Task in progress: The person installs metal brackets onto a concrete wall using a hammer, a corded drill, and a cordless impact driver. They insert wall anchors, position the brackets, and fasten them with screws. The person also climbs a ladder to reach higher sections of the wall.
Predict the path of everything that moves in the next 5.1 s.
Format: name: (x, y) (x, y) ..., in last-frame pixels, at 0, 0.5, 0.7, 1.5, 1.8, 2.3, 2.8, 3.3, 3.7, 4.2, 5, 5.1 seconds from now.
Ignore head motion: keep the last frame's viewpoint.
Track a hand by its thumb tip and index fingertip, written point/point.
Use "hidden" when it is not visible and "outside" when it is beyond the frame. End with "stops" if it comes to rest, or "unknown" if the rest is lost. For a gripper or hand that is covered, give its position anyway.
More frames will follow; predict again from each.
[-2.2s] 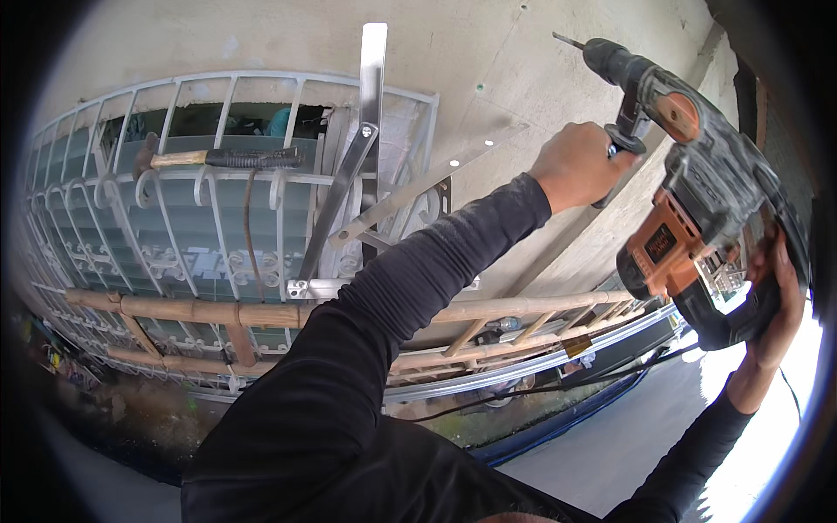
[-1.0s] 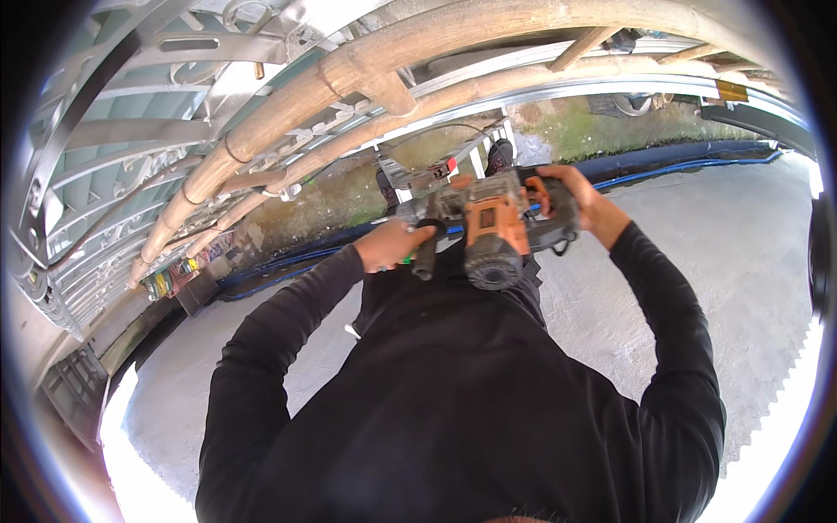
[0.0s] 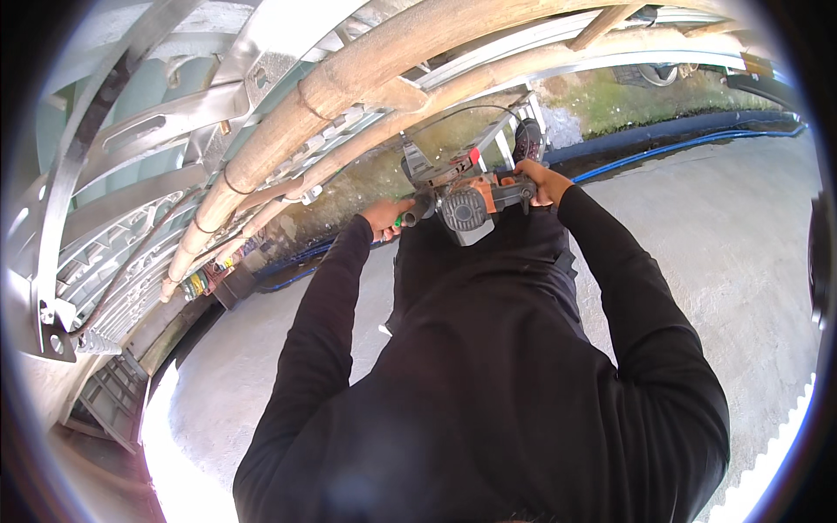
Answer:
green plastic wall anchor: hidden hidden hidden hidden (362, 168) (356, 188) (394, 156) (404, 174) (385, 171) (344, 358) (614, 292) (588, 307)
handful of brass bolts and nuts: hidden hidden hidden hidden hidden hidden hidden (400, 152) (378, 180) (281, 324) hidden hidden
bunch of silver lag screws: hidden hidden hidden hidden hidden hidden hidden hidden hidden hidden (568, 250) (571, 270)
left hand: (412, 199)/(404, 222) (378, 176)/(387, 192) (358, 150)/(372, 166) (371, 89)/(409, 113) (337, 84)/(356, 140) (338, 135)/(347, 178) (387, 102)/(389, 142) (389, 94)/(401, 149) (374, 129)/(381, 159) (97, 162)/(308, 357) unknown
right hand: (514, 170)/(508, 179) (512, 128)/(517, 144) (528, 102)/(516, 120) (399, 245)/(389, 220) unknown

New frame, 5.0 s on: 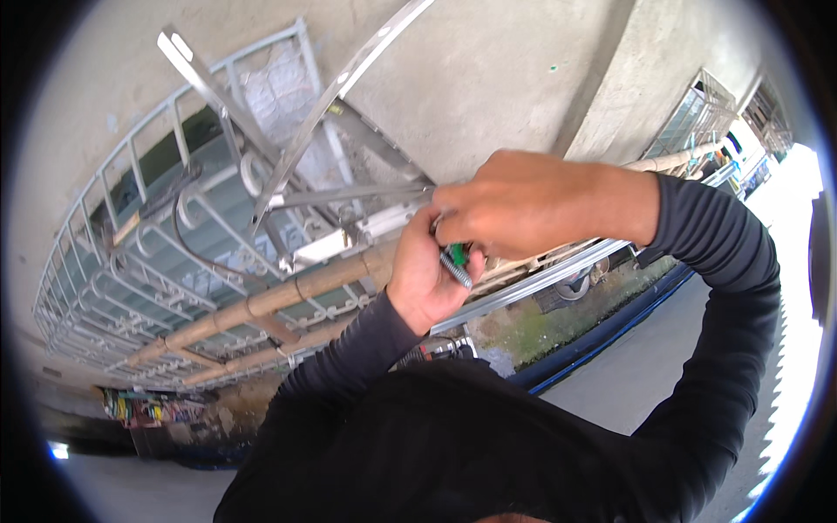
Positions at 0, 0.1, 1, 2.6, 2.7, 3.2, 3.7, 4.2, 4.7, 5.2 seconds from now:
green plastic wall anchor: (456, 254) (459, 270) outside hidden hidden hidden hidden hidden hidden hidden
handful of brass bolts and nuts: hidden hidden hidden (411, 279) (413, 281) (405, 292) (388, 307) (360, 308) (370, 317) hidden
bunch of silver lag screws: (455, 271) (460, 285) hidden (426, 297) (427, 299) (421, 307) (449, 292) (409, 304) (364, 318) (444, 278)
left hand: (441, 203)/(469, 206) (446, 210)/(473, 216) (387, 291)/(382, 309) (399, 262)/(412, 267) (403, 263)/(416, 267) (395, 278)/(408, 277) (378, 290)/(388, 294) (339, 297)/(353, 287) (334, 299)/(373, 282) (326, 330)/(332, 353)
right hand: (484, 245)/(472, 235) (481, 257)/(470, 243) outside (449, 283)/(441, 268) (438, 299)/(436, 278) (422, 318)/(424, 297) (451, 291)/(436, 285) (386, 296)/(389, 308) (362, 322)/(364, 315) (439, 261)/(432, 276)

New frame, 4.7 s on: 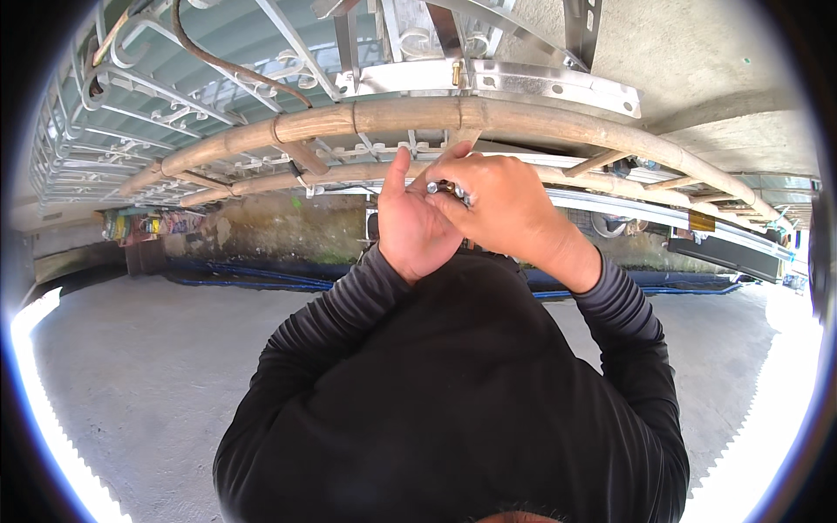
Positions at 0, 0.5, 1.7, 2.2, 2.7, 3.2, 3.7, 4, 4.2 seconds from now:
triangular steel wall bracket: (523, 24) (523, 24) (523, 24) (523, 24) (523, 24) (523, 24) (523, 24) outside outside
bunch of silver lag screws: (442, 191) (562, 186) (498, 241) (495, 242) (491, 241) (494, 239) (499, 233) stops
left hand: (405, 148)/(467, 144) (371, 177)/(369, 208) (369, 287)/(371, 300) (366, 280)/(369, 282) (359, 265)/(352, 264) (344, 248)/(344, 256) (503, 22)/outside unknown
right hand: (439, 195)/(442, 184) (565, 162)/(548, 174) (492, 245)/(494, 241) (487, 246)/(493, 243) (485, 244)/(491, 242) (486, 231)/(482, 233) (497, 218)/(486, 212) (504, 210)/(496, 213) (506, 206)/(494, 206)

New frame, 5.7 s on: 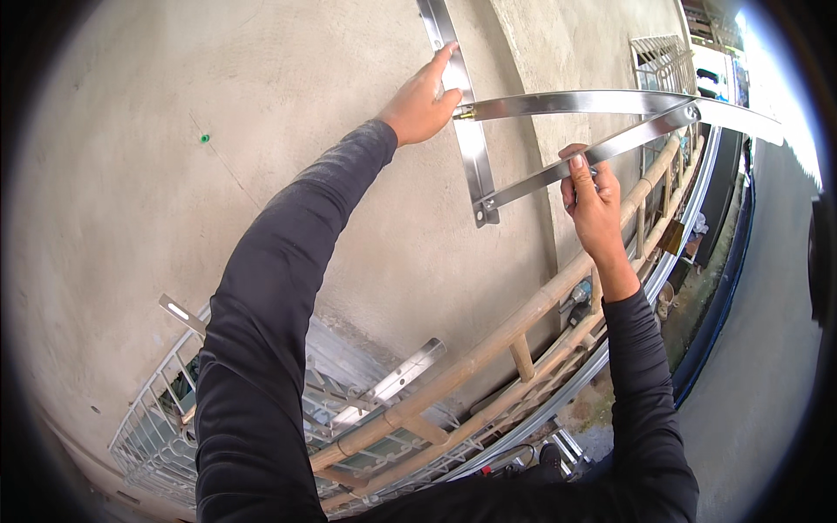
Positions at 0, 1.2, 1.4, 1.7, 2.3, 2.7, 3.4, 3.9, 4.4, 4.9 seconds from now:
triangular steel wall bracket: (556, 131) (562, 124) (562, 123) (558, 124) (554, 120) (554, 121) (541, 138) (541, 139) (547, 132) (559, 124)
bunch of silver lag screws: (588, 171) (558, 159) (556, 160) (552, 162) (559, 158) (559, 167) (524, 198) (504, 188) (503, 181) (521, 226)
silver lag screw: hidden hidden hidden hidden hidden hidden (506, 190) (492, 176) stops
left hand: (456, 88)/(448, 42) (472, 97)/(448, 51) (467, 107)/(442, 48) (469, 108)/(451, 66) (471, 114)/(456, 70) (469, 112)/(455, 67) (465, 112)/(456, 66) (466, 109)/(456, 66) (470, 112)/(456, 69) (471, 116)/(455, 72)
right hand: (575, 157)/(559, 159) (540, 146)/(533, 144) (538, 147)/(531, 148) (533, 148)/(526, 149) (539, 146)/(543, 171) (545, 157)/(540, 157) (513, 184)/(510, 187) (492, 178)/(498, 181) (492, 173)/(505, 188) (506, 181)/(502, 195)

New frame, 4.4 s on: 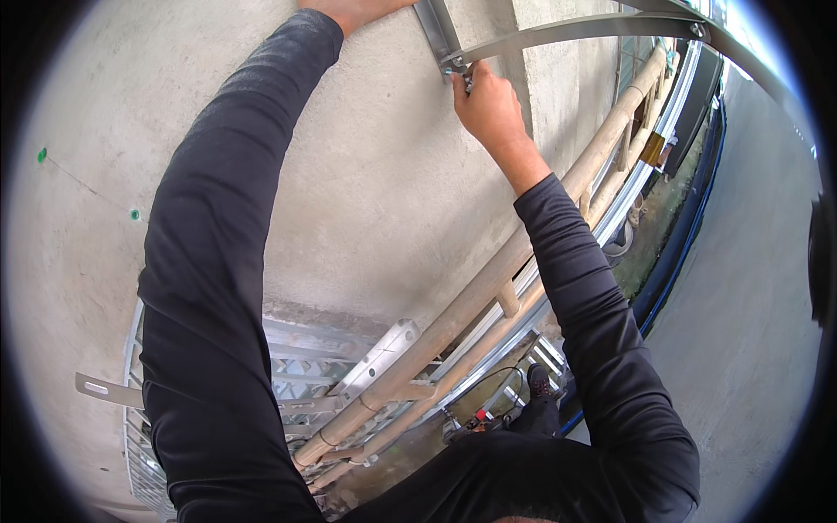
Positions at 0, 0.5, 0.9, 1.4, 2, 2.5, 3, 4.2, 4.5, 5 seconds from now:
triangular steel wall bracket: (523, 21) (539, 11) (537, 11) (534, 12) (509, 9) (510, 6) (516, 6) (514, 4) (511, 3) (507, 3)
bunch of silver lag screws: (467, 81) (498, 140) (519, 188) (487, 84) hidden hidden hidden outside outside outside
right hand: (452, 72)/(470, 91) (472, 82)/(466, 100) (514, 165)/(500, 162) (468, 27)/(459, 56) outside unknown

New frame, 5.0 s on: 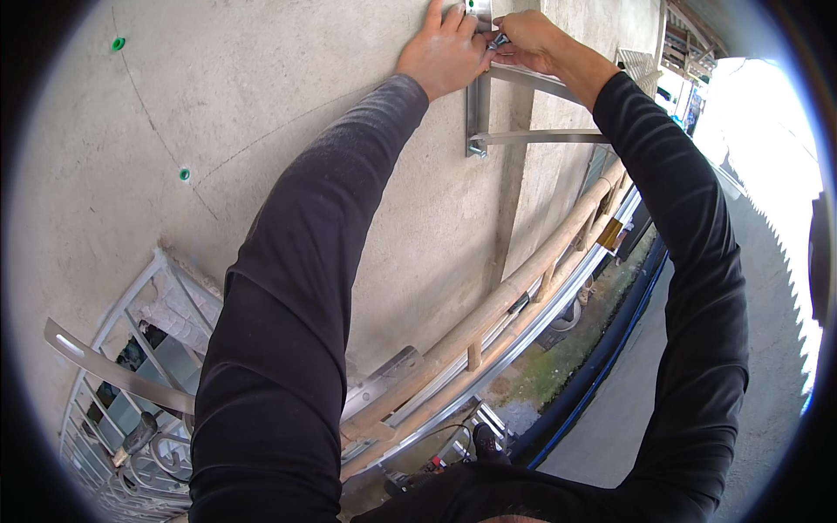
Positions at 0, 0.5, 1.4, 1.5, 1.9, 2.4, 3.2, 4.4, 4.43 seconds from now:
triangular steel wall bracket: (536, 105) (535, 105) (534, 104) (533, 106) (528, 105) (527, 105) (533, 104) (449, 377) (449, 377)
bunch of silver lag screws: (498, 41) (490, 39) (522, 16) hidden hidden hidden hidden hidden hidden
left hand: (488, 57)/(476, 30) (483, 58)/(474, 30) (488, 55)/(474, 35) (488, 58)/(471, 38) (478, 53)/(472, 33) (489, 59)/(480, 23) (488, 54)/(476, 21) (165, 447)/(117, 408) (142, 431)/(102, 397)
right hand: (494, 25)/(484, 31) (486, 24)/(477, 29) (511, 19)/(518, 21) outside/(523, 4) (499, 11)/(508, 13) (487, 4)/outside (496, 13)/(514, 4) (399, 401)/(398, 410) (392, 396)/(391, 407)

